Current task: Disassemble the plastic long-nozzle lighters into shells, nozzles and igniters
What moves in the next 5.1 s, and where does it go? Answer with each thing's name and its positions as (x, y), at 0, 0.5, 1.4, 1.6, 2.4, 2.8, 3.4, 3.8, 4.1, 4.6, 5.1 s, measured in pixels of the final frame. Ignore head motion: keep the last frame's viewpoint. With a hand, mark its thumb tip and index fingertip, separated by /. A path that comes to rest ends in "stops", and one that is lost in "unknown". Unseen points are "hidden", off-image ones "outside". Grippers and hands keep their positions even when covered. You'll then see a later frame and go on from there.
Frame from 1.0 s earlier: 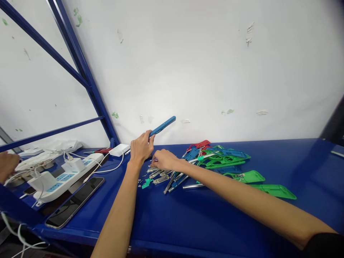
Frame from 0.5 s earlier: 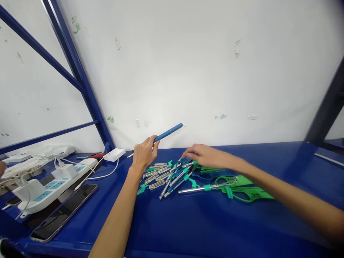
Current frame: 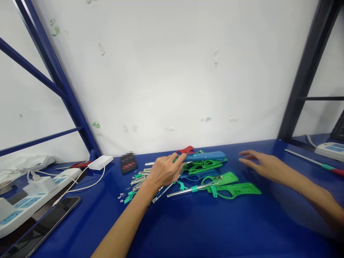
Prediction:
blue long-nozzle lighter body: (192, 158) (201, 161) (201, 160) (201, 160) (207, 164) (207, 165) (205, 166) (204, 167) (204, 168) (204, 173) (205, 173)
blue plastic lighter shell half: (207, 156) (214, 159) (213, 155) (214, 154) (220, 158) (219, 158) (217, 160) (215, 161) (216, 164) (215, 171) (218, 168)
left hand: (183, 166)/(183, 158) (193, 171)/(192, 161) (193, 171)/(193, 162) (194, 171)/(194, 162) (197, 175)/(198, 166) (196, 175)/(197, 165) (194, 174)/(195, 164) (193, 173)/(194, 163) (194, 174)/(195, 165) (199, 179)/(198, 166) (198, 178)/(197, 167)
right hand: (240, 159)/(238, 157) (222, 157)/(218, 151) (225, 153)/(220, 144) (226, 153)/(221, 144) (231, 154)/(225, 151) (230, 153)/(224, 148) (228, 152)/(221, 155) (220, 161)/(217, 158) (219, 167)/(216, 162) (219, 164)/(220, 172) (217, 173)/(218, 165)

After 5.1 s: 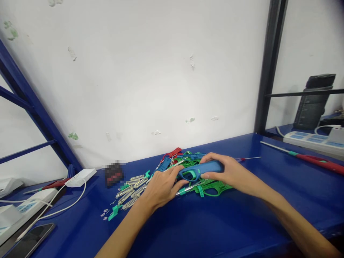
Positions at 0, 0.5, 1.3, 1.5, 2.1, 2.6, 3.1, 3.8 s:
blue long-nozzle lighter body: (190, 175) (190, 173) (191, 171) (191, 170) (193, 169) (195, 167) (194, 172) (193, 175)
blue plastic lighter shell half: (202, 168) (201, 164) (201, 159) (201, 157) (205, 148) (226, 127) (240, 160) hidden
left hand: (185, 181)/(184, 169) (186, 177)/(183, 169) (189, 175)/(182, 161) (189, 175)/(184, 166) (186, 175)/(185, 168) (185, 175)/(183, 167) (185, 179)/(184, 170) (186, 183)/(186, 174)
right hand: (201, 174)/(202, 165) (203, 165)/(201, 158) (203, 161)/(203, 154) (204, 159)/(205, 153) (208, 154)/(211, 152) (231, 136)/(223, 139) (244, 156)/(248, 161) (205, 174)/(203, 174)

